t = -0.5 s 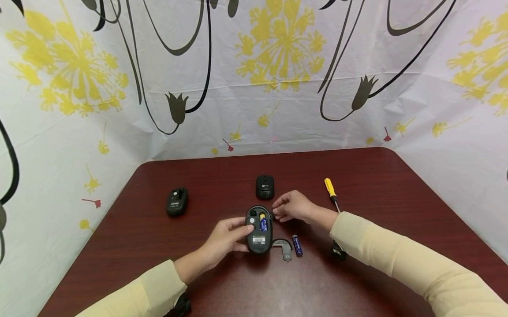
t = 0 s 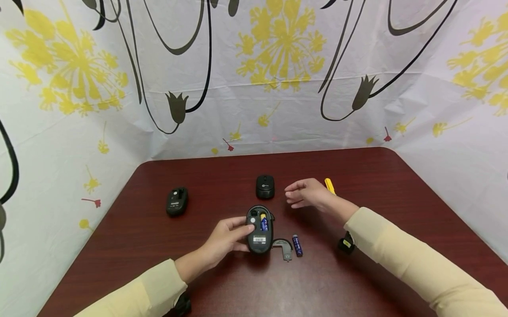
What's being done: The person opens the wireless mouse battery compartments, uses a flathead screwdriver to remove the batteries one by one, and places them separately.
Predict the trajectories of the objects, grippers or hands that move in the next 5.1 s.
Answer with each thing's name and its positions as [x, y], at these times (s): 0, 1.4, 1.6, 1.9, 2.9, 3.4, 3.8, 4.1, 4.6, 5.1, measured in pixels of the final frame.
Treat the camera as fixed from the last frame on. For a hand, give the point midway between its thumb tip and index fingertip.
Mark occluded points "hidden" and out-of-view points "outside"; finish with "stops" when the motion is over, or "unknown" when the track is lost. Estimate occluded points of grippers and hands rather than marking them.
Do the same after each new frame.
yellow-handled flathead screwdriver: [331, 188] [331, 188] [331, 188] [331, 188] [333, 195] [333, 194] [330, 189] [325, 186] [313, 184] [303, 185]
right hand: [291, 192] [337, 170] [337, 173] [337, 176] [333, 181] [334, 180] [332, 175] [326, 171] [316, 169] [302, 167]

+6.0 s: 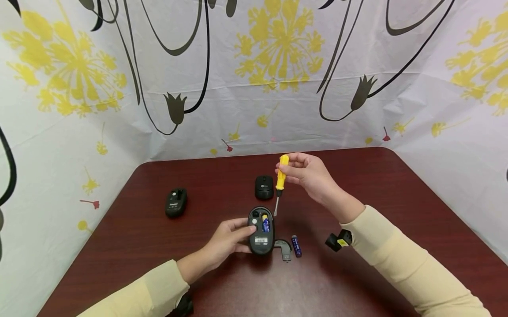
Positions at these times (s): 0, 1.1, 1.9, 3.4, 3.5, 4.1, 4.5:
yellow-handled flathead screwdriver: [280, 182] [265, 199] [262, 198] [269, 192] stops
right hand: [285, 164] [267, 191] [260, 188] [269, 177] stops

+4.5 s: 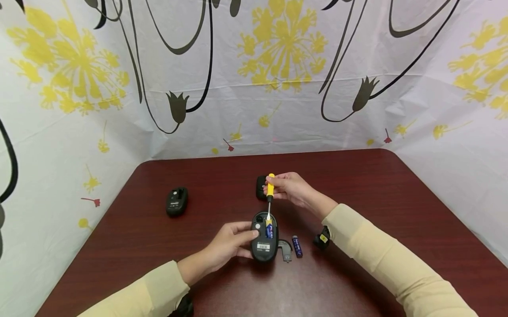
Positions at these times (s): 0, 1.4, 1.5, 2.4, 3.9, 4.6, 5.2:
yellow-handled flathead screwdriver: [270, 194] [293, 177] [296, 177] [324, 179] [326, 196] stops
right hand: [271, 180] [295, 161] [299, 160] [326, 163] [329, 182] [327, 186] [326, 187]

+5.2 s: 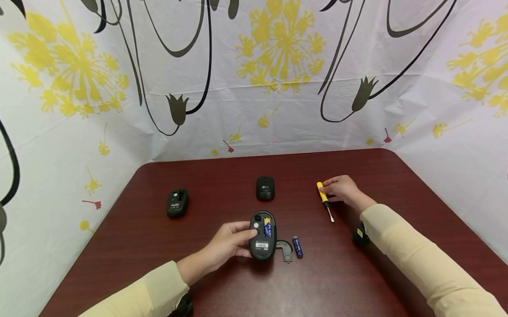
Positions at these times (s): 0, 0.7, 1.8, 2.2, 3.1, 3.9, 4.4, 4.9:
right hand: [326, 187] [327, 188] [328, 182] [319, 181] [284, 198] [274, 221] [272, 226] [272, 227]

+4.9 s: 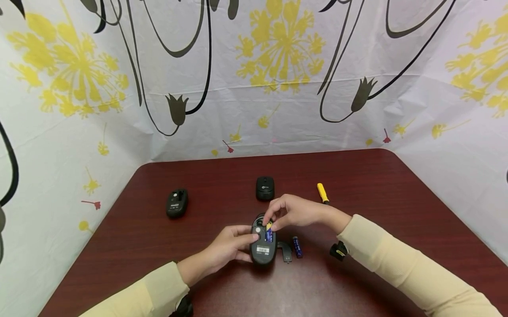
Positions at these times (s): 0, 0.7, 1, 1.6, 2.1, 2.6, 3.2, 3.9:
large black oval wireless mouse: [264, 240] [264, 241] [264, 241] [259, 239] [255, 242] [253, 247] stops
blue and yellow AA battery: [269, 232] [270, 226] [272, 214] [287, 200] [292, 203] [290, 209] [287, 216] [286, 217]
right hand: [272, 227] [275, 218] [277, 208] [287, 190] [293, 196] [293, 203] [291, 211] [289, 212]

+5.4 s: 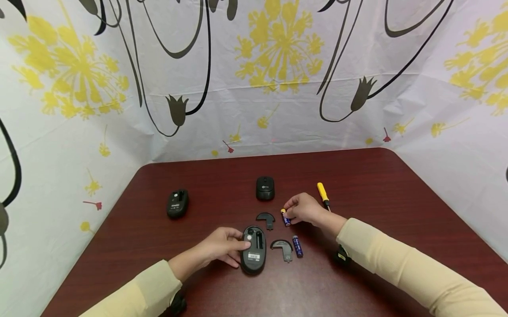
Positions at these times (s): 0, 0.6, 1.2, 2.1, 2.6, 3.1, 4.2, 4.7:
left hand: [253, 242] [250, 235] [248, 208] [260, 189] [263, 192] [264, 190] [264, 184] [262, 184]
right hand: [289, 212] [290, 210] [289, 197] [278, 187] [276, 190] [274, 191] [275, 185] [276, 182]

